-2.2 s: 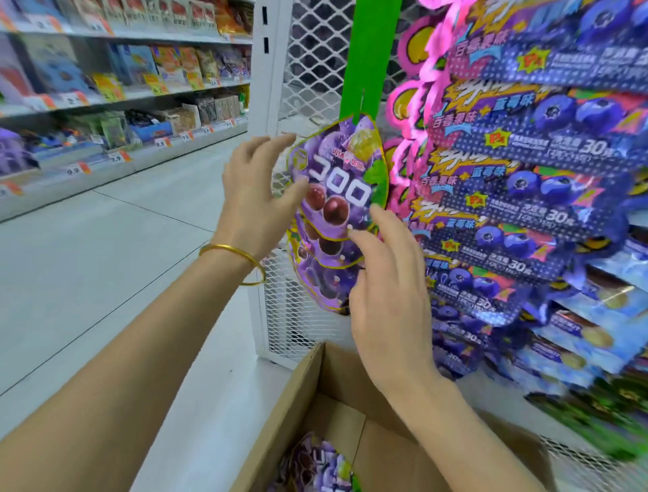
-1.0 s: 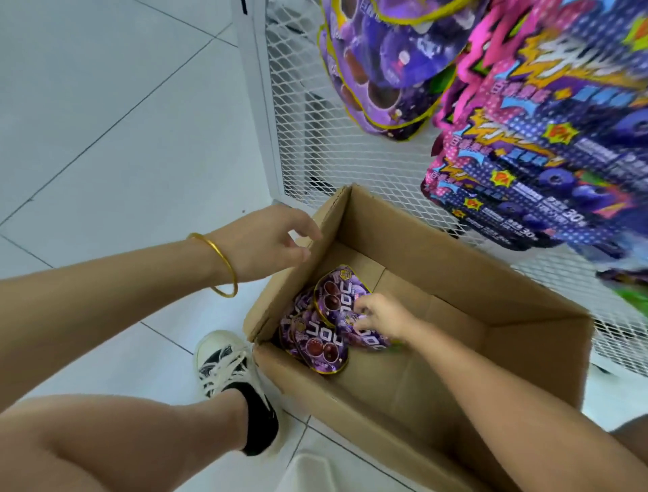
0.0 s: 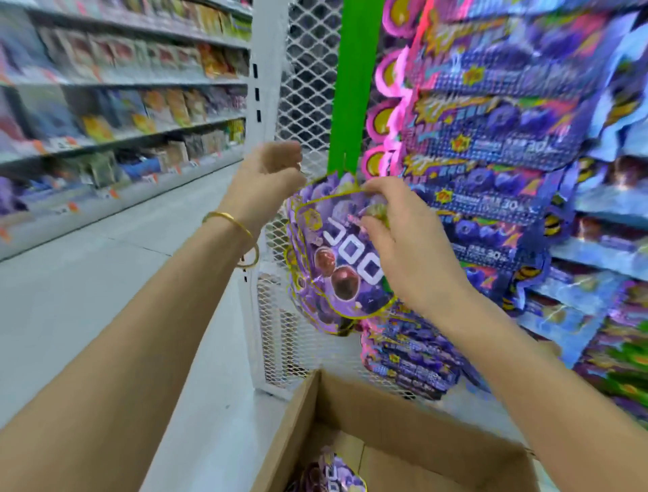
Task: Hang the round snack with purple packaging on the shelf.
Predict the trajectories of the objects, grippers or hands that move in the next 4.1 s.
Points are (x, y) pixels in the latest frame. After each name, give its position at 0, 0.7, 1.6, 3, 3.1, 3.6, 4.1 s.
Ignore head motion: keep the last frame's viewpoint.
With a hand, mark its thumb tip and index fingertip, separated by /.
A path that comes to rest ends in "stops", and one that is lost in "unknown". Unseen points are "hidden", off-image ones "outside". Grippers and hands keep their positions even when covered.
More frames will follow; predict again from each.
round purple grape candy pouch: (344, 254) (353, 171) (339, 189) hidden hidden (334, 210) (334, 210)
round purple grape candy pouch: (338, 477) hidden hidden (327, 469) (333, 446) (333, 359) (379, 197)
left hand: (310, 181)/(308, 154) (349, 101)/(353, 119) (323, 159)/(329, 156) (292, 415)/(297, 403) (296, 415)/(304, 398) (324, 322)/(329, 322) (342, 97)/(325, 82)
right hand: (361, 213)/(358, 180) (373, 122)/(367, 105) (371, 168)/(356, 151) (343, 477)/(346, 476) (341, 456)/(343, 456) (341, 344)/(350, 321) (395, 131)/(411, 102)

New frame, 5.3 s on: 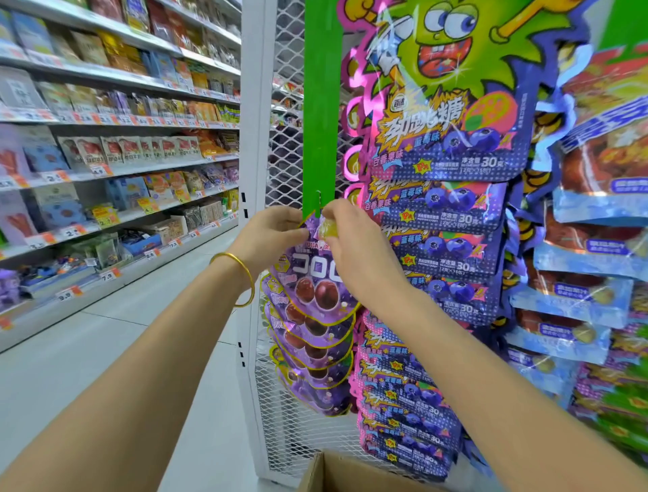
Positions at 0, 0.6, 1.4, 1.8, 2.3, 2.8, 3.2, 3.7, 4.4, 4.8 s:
round purple grape candy pouch: (317, 272) (310, 285) stops
round purple grape candy pouch: hidden hidden outside outside (338, 489) (333, 245) (322, 207) (319, 202) (316, 228) (311, 238)
left hand: (308, 230)/(310, 225) (286, 302)/(276, 271) outside/(315, 486) outside/(313, 485) (331, 430)/(331, 430) (307, 169)/(307, 165) (325, 137)/(324, 159) (327, 136)/(324, 154) (302, 204)/(302, 202) (294, 230)/(283, 201)
right hand: (336, 236)/(325, 210) (342, 343)/(329, 308) outside outside (344, 444)/(349, 426) (333, 193)/(339, 180) (339, 157)/(335, 144) (343, 150)/(337, 135) (347, 196)/(330, 169) (324, 266)/(312, 245)

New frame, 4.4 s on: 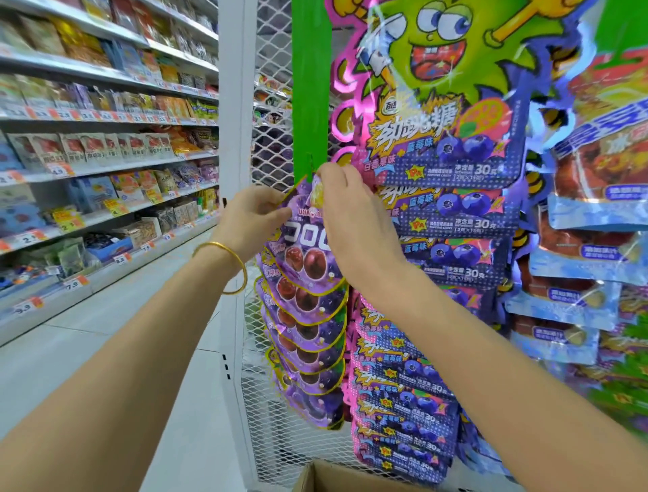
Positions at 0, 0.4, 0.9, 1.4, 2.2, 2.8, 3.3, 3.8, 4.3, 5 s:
round purple grape candy pouch: (309, 238) (305, 255) stops
round purple grape candy pouch: outside outside outside outside (343, 445) (344, 170) (320, 166) (312, 201) (308, 197) (304, 192)
left hand: (290, 210)/(289, 207) (283, 239)/(269, 208) outside outside (326, 397)/(310, 402) (303, 110)/(302, 119) (310, 91)/(303, 110) (315, 144)/(309, 156) (290, 165)/(285, 170) (281, 217)/(252, 191)
right hand: (340, 203)/(321, 174) (318, 279)/(304, 256) outside outside (338, 398)/(360, 405) (332, 135)/(348, 77) (317, 123)/(322, 93) (314, 159)/(316, 134) (337, 178)/(334, 156) (323, 234)/(315, 201)

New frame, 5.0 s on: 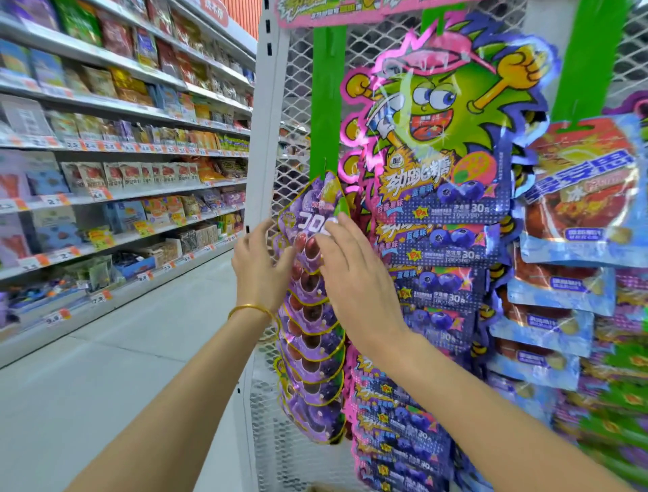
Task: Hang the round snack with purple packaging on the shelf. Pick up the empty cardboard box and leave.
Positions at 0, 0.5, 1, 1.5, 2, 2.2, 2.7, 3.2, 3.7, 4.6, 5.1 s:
open brown cardboard box: outside outside outside outside outside outside (104, 301) (215, 219) (282, 194) (334, 179) (350, 198)
left hand: (295, 242)/(272, 220) outside outside outside outside outside (14, 267)/(27, 255) (177, 196)/(183, 194) (260, 176)/(264, 175) (322, 169)/(324, 168) (340, 191)/(341, 189)
right hand: (329, 258)/(324, 231) outside outside outside (224, 456)/(244, 459) (159, 392)/(180, 399) (171, 255)/(182, 259) (247, 192)/(252, 196) (304, 177)/(308, 180) (348, 168)/(350, 170) (362, 190)/(363, 192)

